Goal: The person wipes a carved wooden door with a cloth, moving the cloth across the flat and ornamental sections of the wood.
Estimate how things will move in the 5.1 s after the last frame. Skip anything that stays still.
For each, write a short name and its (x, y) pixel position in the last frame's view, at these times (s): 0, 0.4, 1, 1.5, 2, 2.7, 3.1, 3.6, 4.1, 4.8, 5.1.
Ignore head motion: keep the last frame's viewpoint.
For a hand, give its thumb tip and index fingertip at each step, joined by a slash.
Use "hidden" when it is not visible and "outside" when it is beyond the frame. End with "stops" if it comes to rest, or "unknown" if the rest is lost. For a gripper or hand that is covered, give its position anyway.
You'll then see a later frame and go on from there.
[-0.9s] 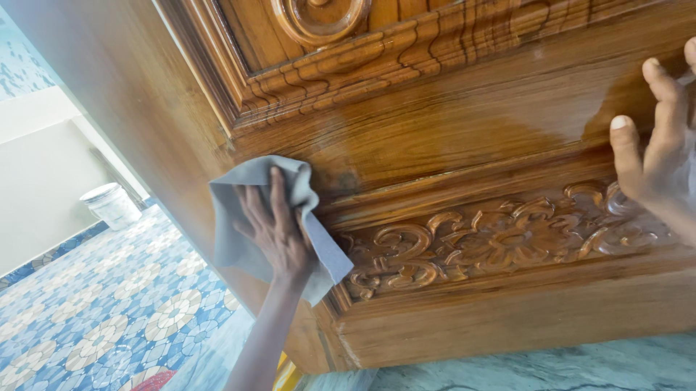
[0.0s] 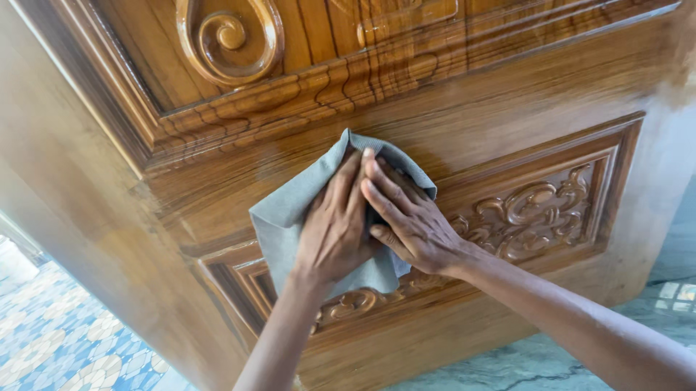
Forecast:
grey cloth: (332, 209) (442, 204) (614, 148) (481, 194) (378, 237) (606, 154) (654, 147) (516, 172) (442, 228) (567, 164) (569, 167)
left hand: (371, 227)/(365, 160) (248, 199)/(214, 163) (242, 197)/(204, 158) (240, 194)/(208, 160) (243, 198)/(217, 170) (236, 209)/(211, 190) (235, 211)/(211, 190) (233, 208)/(210, 189) (243, 200)/(214, 186) (236, 209)/(211, 190) (237, 203)/(208, 184)
right hand: (371, 228)/(363, 177) (464, 194)/(459, 161) (571, 153)/(604, 110) (452, 196)/(458, 164) (384, 235)/(362, 228) (601, 140)/(605, 115) (623, 131)/(647, 104) (462, 195)/(471, 158) (414, 267)/(398, 237) (520, 186)/(526, 153) (524, 191)/(528, 161)

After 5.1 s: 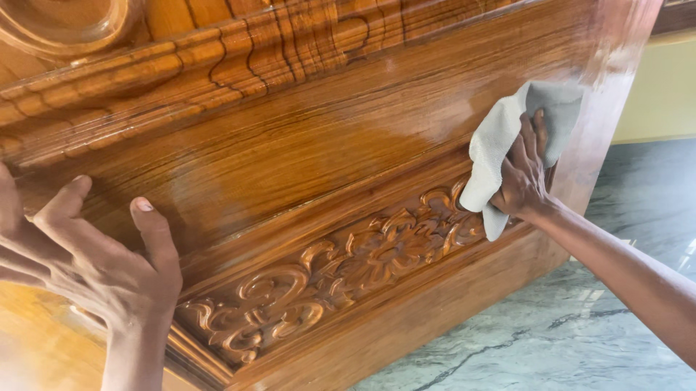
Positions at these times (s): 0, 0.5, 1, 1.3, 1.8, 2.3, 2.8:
grey cloth: (517, 147) (444, 229) (474, 200) (559, 149) (514, 170) (407, 225) (369, 303)
left hand: (136, 224)/(85, 204) (137, 216)/(85, 200) (134, 226)/(88, 210) (129, 232)/(86, 208) (133, 214)/(80, 200) (124, 212)/(72, 197) (122, 217)/(74, 205)
right hand: (475, 174)/(477, 143) (431, 264)/(426, 246) (460, 230)/(455, 205) (510, 176)/(517, 144) (479, 183)/(483, 153) (372, 247)/(362, 219) (357, 342)/(331, 307)

